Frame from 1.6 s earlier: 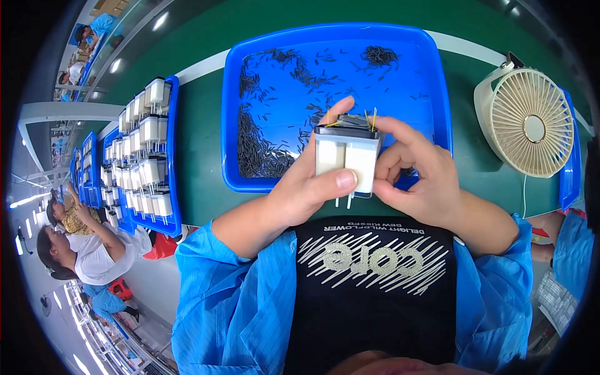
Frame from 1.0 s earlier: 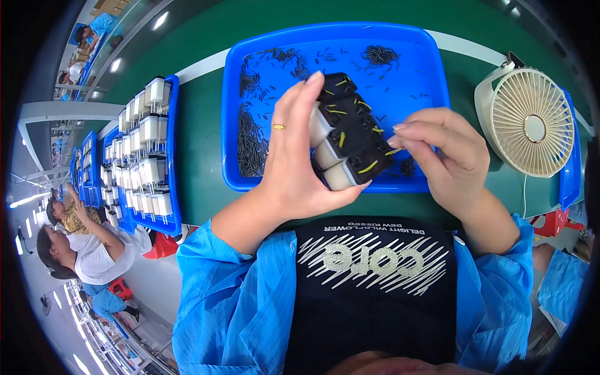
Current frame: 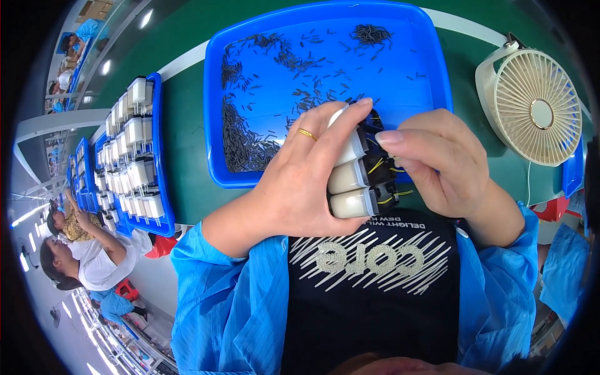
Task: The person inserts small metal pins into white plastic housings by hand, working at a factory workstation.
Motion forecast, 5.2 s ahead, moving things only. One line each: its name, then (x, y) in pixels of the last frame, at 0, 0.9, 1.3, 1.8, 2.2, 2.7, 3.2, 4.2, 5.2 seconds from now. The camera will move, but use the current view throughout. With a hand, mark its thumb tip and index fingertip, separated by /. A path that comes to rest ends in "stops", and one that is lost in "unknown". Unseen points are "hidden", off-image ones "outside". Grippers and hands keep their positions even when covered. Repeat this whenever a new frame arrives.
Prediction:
bunch of white plastic housings with black tops and yellow wires: (361, 164) (360, 163) (360, 162) (358, 158) (356, 155) (355, 154) (355, 155) (356, 154) (336, 126)
right hand: (393, 154)/(384, 136) (390, 153)/(378, 135) (391, 155)/(373, 129) (391, 153)/(372, 130) (384, 158)/(366, 138) (382, 165)/(385, 151) (382, 167)/(388, 161) (377, 173)/(385, 160) (388, 156)/(385, 146)

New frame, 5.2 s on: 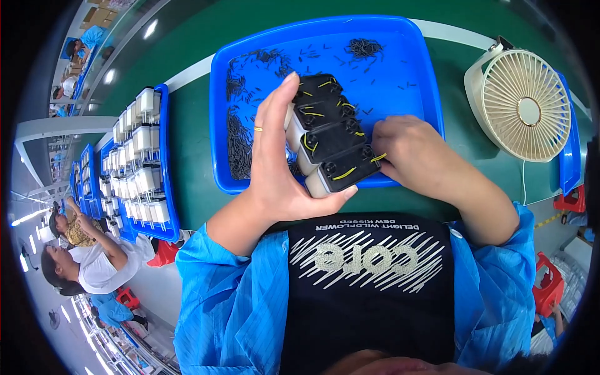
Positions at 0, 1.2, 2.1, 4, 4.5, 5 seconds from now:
left hand: (345, 185)/(290, 82) (346, 180)/(301, 80) (343, 176)/(300, 78) (344, 167)/(329, 95) (347, 169)/(327, 95) (351, 167)/(332, 96)
right hand: (382, 162)/(379, 152) (383, 122)/(386, 117) (385, 127)/(390, 122) (389, 147)/(392, 143) stops

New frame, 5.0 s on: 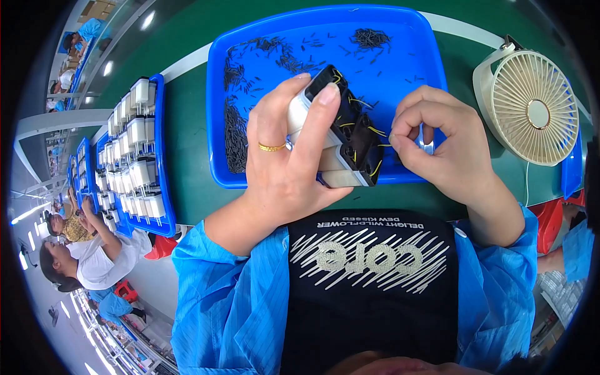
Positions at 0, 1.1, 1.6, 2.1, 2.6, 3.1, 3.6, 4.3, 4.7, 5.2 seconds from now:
bunch of white plastic housings with black tops and yellow wires: (338, 129) (351, 142) (351, 145) (355, 152) (347, 144) (351, 144) (332, 125) (318, 109) (323, 110) (329, 117)
left hand: (356, 162)/(341, 87) (356, 204)/(328, 81) (357, 200)/(330, 80) (355, 197)/(352, 99) (349, 196)/(318, 82) (351, 194)/(325, 85) (348, 181)/(290, 66) (343, 157)/(272, 57) (344, 159)/(283, 60) (348, 162)/(294, 65)
right hand: (398, 143)/(400, 137) (396, 157)/(396, 151) (391, 159)/(392, 149) (388, 169)/(402, 150) (394, 145)/(400, 136) (383, 150)/(391, 140) (388, 158)/(389, 150) (392, 138)/(390, 132) (390, 143)/(390, 136) (388, 138)/(389, 128)

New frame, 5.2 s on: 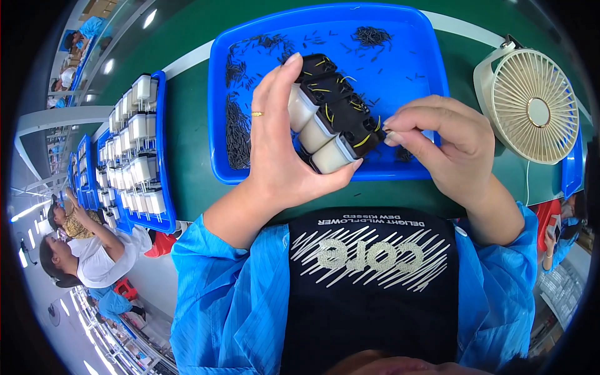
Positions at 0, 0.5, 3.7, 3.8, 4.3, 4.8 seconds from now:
bunch of white plastic housings with black tops and yellow wires: (331, 113) (334, 117) (334, 119) (334, 120) (337, 122) (343, 128)
left hand: (349, 159)/(296, 61) (351, 163)/(301, 61) (352, 158)/(307, 63) (352, 158)/(307, 64) (355, 160)/(309, 63) (353, 165)/(338, 73)
right hand: (389, 134)/(390, 124) (388, 142)/(388, 132) (375, 158)/(382, 147) (375, 159)/(383, 147) (378, 163)/(385, 150) (377, 177)/(385, 163)

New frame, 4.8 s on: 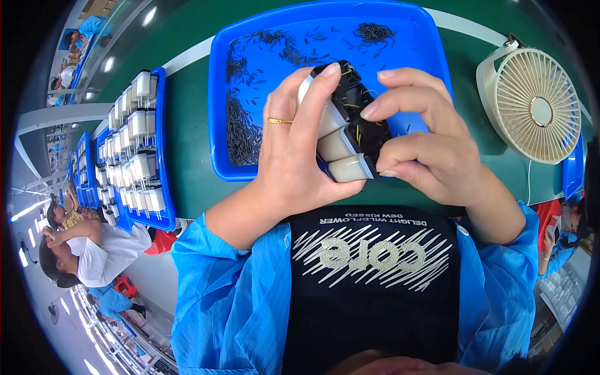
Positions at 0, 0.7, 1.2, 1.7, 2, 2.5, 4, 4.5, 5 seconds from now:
bunch of white plastic housings with black tops and yellow wires: (345, 124) (340, 119) (313, 89) (322, 92) (309, 86) (322, 98) (336, 115) (331, 110) (332, 112)
left hand: (355, 162)/(340, 68) (350, 158)/(319, 60) (338, 124)/(259, 35) (349, 136)/(278, 43) (342, 130)/(259, 39) (346, 145)/(279, 47) (354, 169)/(304, 57) (346, 155)/(292, 48) (348, 161)/(301, 56)
right hand: (380, 174)/(388, 160) (392, 174)/(376, 160) (369, 198)/(369, 189) (359, 205)/(362, 197) (384, 132)/(393, 128) (396, 95)/(394, 89) (406, 120)/(397, 110) (409, 127)/(405, 121) (402, 112)/(390, 99)

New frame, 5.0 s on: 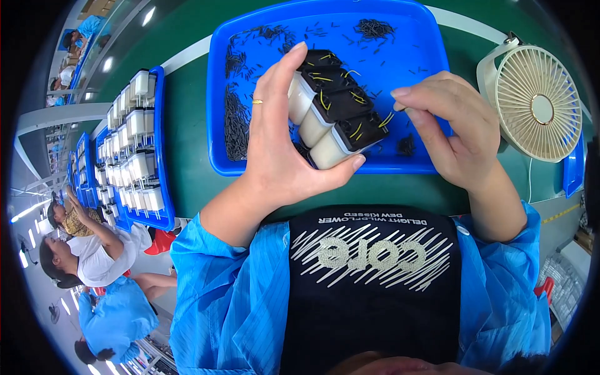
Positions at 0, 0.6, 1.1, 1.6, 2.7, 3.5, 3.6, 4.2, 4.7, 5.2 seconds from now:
bunch of white plastic housings with black tops and yellow wires: (334, 108) (337, 111) (337, 110) (334, 108) (345, 99) (335, 108) (335, 108) (339, 111) (342, 111) (347, 105)
left hand: (349, 158)/(301, 51) (350, 158)/(309, 54) (350, 158)/(310, 55) (348, 152)/(302, 51) (369, 142)/(315, 47) (355, 155)/(306, 48) (354, 155)/(307, 49) (353, 154)/(313, 55) (355, 168)/(300, 64) (370, 159)/(314, 46)
right hand: (405, 108)/(394, 94) (407, 109)/(392, 91) (408, 109)/(392, 92) (398, 117)/(386, 106) (411, 113)/(419, 109) (390, 129)/(392, 122) (388, 130)/(392, 122) (387, 138)/(395, 118) (393, 131)/(388, 129) (380, 172)/(385, 68)

